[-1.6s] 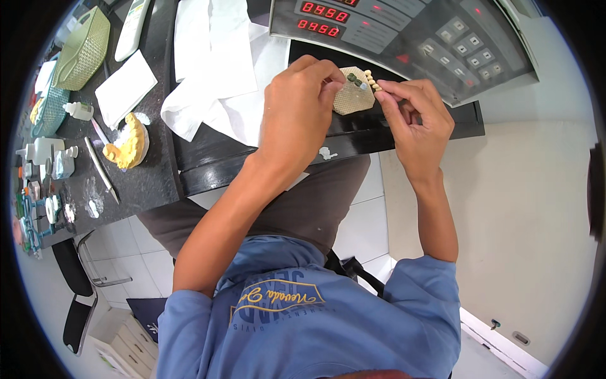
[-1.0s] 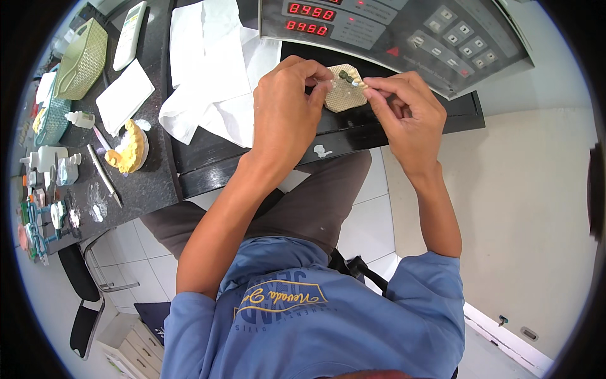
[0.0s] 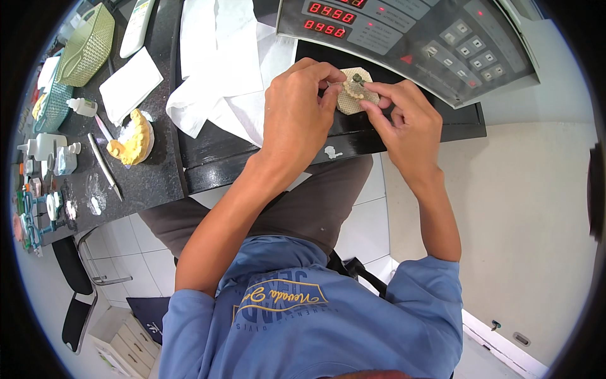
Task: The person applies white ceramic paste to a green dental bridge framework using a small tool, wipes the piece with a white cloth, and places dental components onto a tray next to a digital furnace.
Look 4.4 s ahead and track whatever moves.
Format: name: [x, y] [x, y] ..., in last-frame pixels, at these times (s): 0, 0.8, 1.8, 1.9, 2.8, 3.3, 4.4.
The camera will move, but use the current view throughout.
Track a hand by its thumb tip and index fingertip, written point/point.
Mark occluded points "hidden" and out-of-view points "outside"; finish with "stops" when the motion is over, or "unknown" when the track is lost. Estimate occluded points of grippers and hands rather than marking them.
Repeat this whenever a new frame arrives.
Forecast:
small tooth-coloured dental bridge: [353, 93] [355, 95] [281, 190] [277, 190] [273, 105] hidden [277, 114]
left hand: [334, 87]/[336, 79] [314, 235]/[311, 236] [278, 204]/[280, 172] [270, 195]/[275, 173] [267, 108]/[270, 101] [309, 79]/[316, 62] [347, 73]/[349, 67]
right hand: [369, 105]/[371, 89] [357, 106]/[359, 91] [289, 194]/[291, 179] [282, 197]/[283, 181] [407, 123]/[408, 113] [412, 102]/[413, 89] [379, 97]/[381, 92]

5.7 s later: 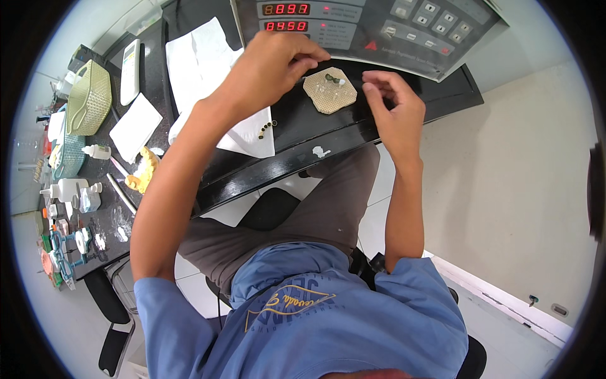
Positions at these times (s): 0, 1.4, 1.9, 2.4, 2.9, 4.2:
small tooth-coloured dental bridge: [266, 128] [282, 125] [240, 150] [176, 153] [245, 113] hidden
blue articulator with pink dental cast: [62, 249] [62, 249] [62, 249] [62, 249] [62, 249] [75, 234]
left hand: [311, 62]/[319, 54] [198, 238]/[200, 230] [222, 238]/[221, 225] [169, 274]/[167, 260] [134, 270]/[123, 264] [59, 280]/[59, 259]
right hand: [371, 85]/[371, 75] [292, 124]/[287, 114] [243, 159]/[251, 140] [180, 165]/[178, 142] [254, 115]/[252, 104] [156, 167]/[147, 128]

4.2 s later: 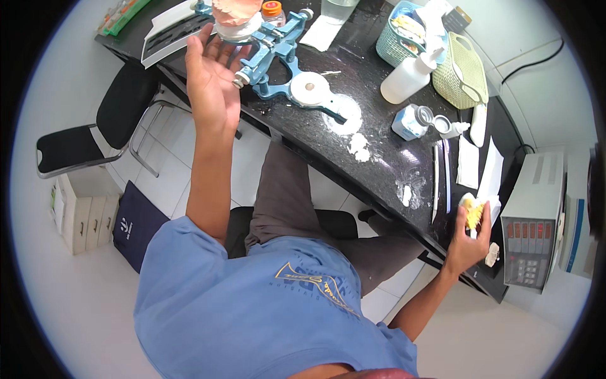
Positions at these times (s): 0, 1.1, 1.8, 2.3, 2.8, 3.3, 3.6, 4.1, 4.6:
yellow dental cast on white plaster base: [472, 212] [319, 83] [332, 62] [516, 73] [490, 67] [476, 73] [473, 72] [487, 80] [487, 80]
blue articulator with pink dental cast: [273, 52] [279, 50] [283, 19] [513, 58] [482, 60] [473, 63] [470, 61] [493, 72] [493, 72]
left hand: [191, 37]/[217, 24] [213, 19]/[264, 4] outside [529, 58]/[534, 21] [493, 54]/[489, 23] [483, 69]/[468, 37] [476, 40]/[468, 14] [387, 26]/[398, 11] [404, 14]/[410, 6]
right hand: [462, 208]/[487, 200] [314, 106]/[325, 55] [349, 90]/[372, 40] [568, 93]/[540, 74] [506, 62]/[506, 53] [492, 70]/[488, 60] [496, 69]/[496, 63] [537, 129]/[534, 124] [479, 227]/[479, 226]

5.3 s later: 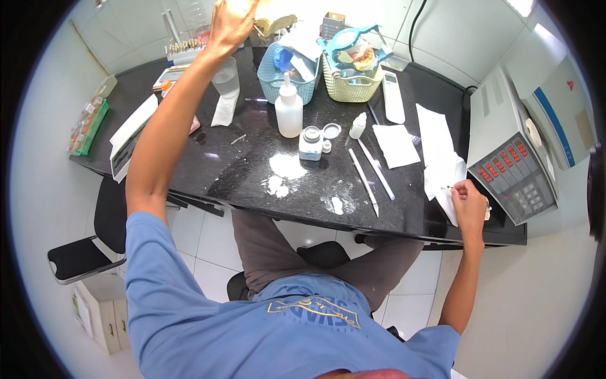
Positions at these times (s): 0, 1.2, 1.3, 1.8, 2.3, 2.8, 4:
small tooth-coloured dental bridge: [448, 188] [298, 161] [301, 164] [306, 169] [309, 171] [306, 168] [264, 159]
hinged yellow upper and lower jaw model: [272, 19] [223, 185] [227, 183] [244, 178] [249, 176] [242, 172] [205, 164]
left hand: outside [316, 108]/[305, 76] [319, 107]/[307, 76] [323, 111]/[312, 80] [326, 112]/[316, 80] [319, 109]/[310, 78] [256, 105]/[265, 100]
right hand: [454, 190]/[457, 189] [315, 167]/[317, 145] [318, 169]/[318, 146] [324, 177]/[320, 152] [326, 179]/[322, 158] [326, 201]/[325, 150] [271, 208]/[266, 147]

